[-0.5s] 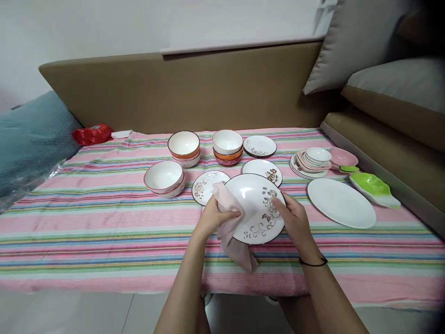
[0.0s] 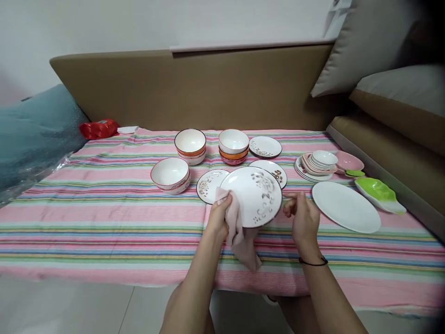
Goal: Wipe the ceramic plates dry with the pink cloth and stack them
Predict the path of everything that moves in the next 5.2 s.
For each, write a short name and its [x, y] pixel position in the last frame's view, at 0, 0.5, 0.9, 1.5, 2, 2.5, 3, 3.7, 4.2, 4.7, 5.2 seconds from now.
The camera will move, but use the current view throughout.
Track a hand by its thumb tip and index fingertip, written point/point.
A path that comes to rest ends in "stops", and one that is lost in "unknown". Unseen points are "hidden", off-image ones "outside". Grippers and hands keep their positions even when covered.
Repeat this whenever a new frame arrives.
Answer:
white floral plate with dark rim: [251, 197] [221, 179] [228, 180] [227, 180] [228, 181] [244, 199] [251, 203] [255, 211] [260, 227] [260, 234] [257, 238]
pink cloth: [238, 232] [225, 210] [227, 212] [225, 204] [228, 208] [242, 223] [233, 223] [234, 227] [241, 243] [247, 251] [245, 244]
left hand: [235, 194]/[233, 191] [216, 187]/[215, 184] [219, 187]/[215, 183] [219, 186]/[217, 183] [221, 187]/[217, 184] [227, 199]/[225, 196] [234, 201]/[233, 200] [237, 207]/[233, 196] [242, 215]/[243, 197] [243, 222]/[249, 215] [246, 221]/[246, 203]
right hand: [303, 193]/[286, 198] [226, 229]/[234, 227] [244, 221]/[241, 227] [231, 225]/[230, 229] [243, 220]/[242, 228] [270, 204]/[268, 208] [237, 219]/[233, 209] [241, 219]/[229, 207] [233, 216]/[227, 201] [237, 221]/[231, 208] [262, 198]/[259, 198]

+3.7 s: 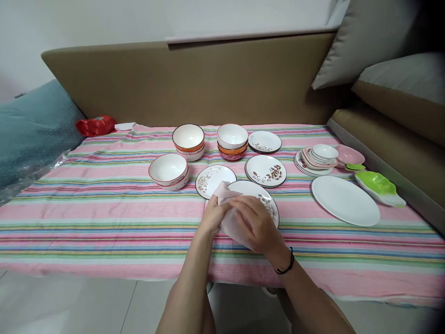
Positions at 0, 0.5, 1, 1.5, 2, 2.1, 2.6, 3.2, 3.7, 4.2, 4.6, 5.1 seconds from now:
white floral plate with dark rim: [253, 206] [259, 221] [258, 228] [255, 233] [252, 235] [253, 235] [247, 222] [242, 198] [247, 193] [255, 186] [243, 201] [246, 196]
pink cloth: [232, 222] [239, 237] [245, 245] [244, 238] [239, 242] [239, 241] [238, 232] [236, 215] [238, 210] [242, 207] [231, 215] [234, 212]
left hand: [235, 203]/[231, 192] [241, 210]/[241, 192] [241, 217]/[247, 210] [244, 216]/[244, 198] [242, 222]/[243, 204] [242, 222]/[244, 202] [235, 207]/[236, 203] [220, 189]/[222, 181] [228, 188]/[218, 177] [233, 191]/[234, 194] [221, 188]/[221, 191] [222, 184]/[223, 186]
right hand: [238, 214]/[227, 202] [231, 211]/[225, 197] [235, 216]/[229, 203] [261, 193]/[257, 193] [253, 194]/[245, 196] [256, 191]/[250, 194] [268, 188]/[265, 191] [268, 187]/[275, 204] [275, 189]/[275, 206] [283, 189]/[277, 204] [266, 191]/[273, 206] [271, 189]/[278, 207]

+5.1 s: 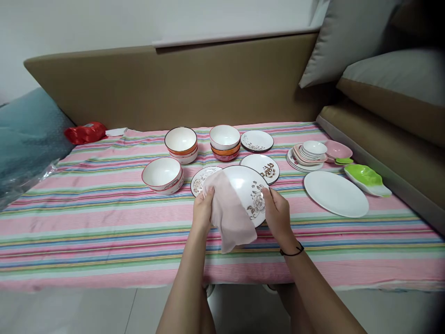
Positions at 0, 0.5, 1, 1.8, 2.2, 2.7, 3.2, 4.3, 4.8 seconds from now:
white floral plate with dark rim: [241, 197] [244, 194] [242, 211] [242, 192] [245, 200] [247, 224] [247, 204] [244, 205] [245, 211]
pink cloth: [229, 212] [231, 211] [228, 223] [235, 212] [234, 215] [233, 231] [239, 219] [234, 208] [239, 216]
left hand: [216, 185]/[218, 188] [222, 189]/[222, 194] [222, 194]/[222, 196] [224, 191]/[221, 186] [228, 195]/[224, 189] [233, 201]/[232, 198] [228, 191]/[225, 188] [259, 213]/[247, 185] [257, 209]/[247, 182]
right hand: [264, 188]/[272, 205] [267, 186]/[274, 203] [259, 191]/[268, 204] [260, 185]/[257, 179] [262, 187]/[256, 181] [256, 199]/[250, 200] [265, 190]/[260, 184] [258, 194]/[254, 182] [260, 196]/[254, 186]

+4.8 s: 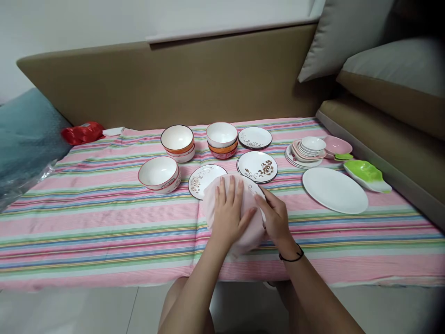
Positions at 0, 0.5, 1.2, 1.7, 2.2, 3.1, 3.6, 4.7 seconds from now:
white floral plate with dark rim: [241, 210] [250, 197] [244, 212] [244, 211] [244, 211] [237, 214] [237, 215] [247, 206]
pink cloth: [235, 214] [237, 191] [233, 210] [234, 211] [239, 205] [228, 212] [231, 216] [232, 213]
left hand: [253, 208]/[243, 181] [267, 220]/[268, 195] [259, 212]/[253, 185] [270, 222]/[265, 193] [271, 255]/[272, 218] [252, 210]/[245, 187] [241, 203]/[230, 184] [252, 229]/[249, 194]
right hand: [256, 195]/[250, 185] [269, 187]/[263, 180] [256, 191]/[248, 202] unknown

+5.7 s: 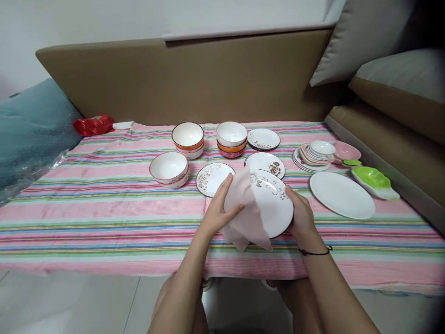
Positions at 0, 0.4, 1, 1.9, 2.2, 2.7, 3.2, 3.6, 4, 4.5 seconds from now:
white floral plate with dark rim: [260, 204] [257, 205] [256, 206] [253, 205] [251, 207] [251, 206] [251, 203] [255, 205] [248, 216] [248, 217]
pink cloth: [243, 213] [242, 215] [241, 216] [235, 212] [234, 213] [240, 215] [235, 210] [238, 211] [234, 221] [235, 222]
left hand: [245, 205]/[234, 175] [244, 208]/[245, 189] [243, 211]/[246, 191] [250, 206]/[246, 185] [260, 212]/[245, 184] [250, 208]/[244, 182] [206, 186]/[213, 173] [214, 191]/[221, 173] [213, 187]/[227, 180] [225, 192]/[229, 182]
right hand: [284, 187]/[277, 190] [281, 187]/[274, 194] [279, 187]/[275, 196] [276, 189]/[273, 201] [274, 191]/[275, 205] [274, 189]/[268, 198] [274, 187]/[265, 188] [280, 187]/[269, 187] [270, 191]/[260, 193] [270, 190]/[259, 193]

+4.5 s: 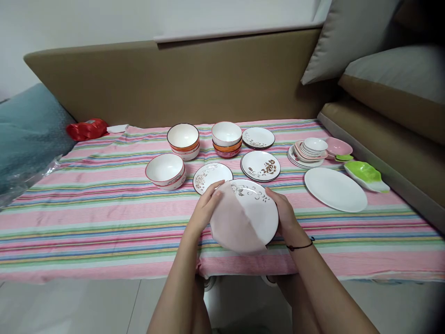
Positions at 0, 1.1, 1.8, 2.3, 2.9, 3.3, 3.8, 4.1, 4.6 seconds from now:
white floral plate with dark rim: [245, 215] [249, 205] [252, 214] [260, 244] [254, 190] [245, 195] [238, 205] [247, 189] [247, 189]
pink cloth: [232, 221] [237, 216] [239, 229] [241, 253] [245, 217] [230, 218] [221, 223] [236, 221] [231, 219]
left hand: [221, 191]/[225, 182] [243, 204]/[230, 184] [233, 196]/[234, 199] [247, 209]/[246, 217] [236, 190]/[239, 190] [228, 194]/[228, 192] [223, 197]/[225, 196] [231, 193]/[233, 192] [226, 192]/[227, 196]
right hand: [265, 188]/[255, 192] [270, 187]/[263, 192] [271, 189]/[270, 197] [258, 203]/[263, 210] [288, 186]/[276, 192] [269, 189]/[257, 185] [258, 190]/[250, 195] [271, 187]/[262, 186] [268, 185]/[260, 184]

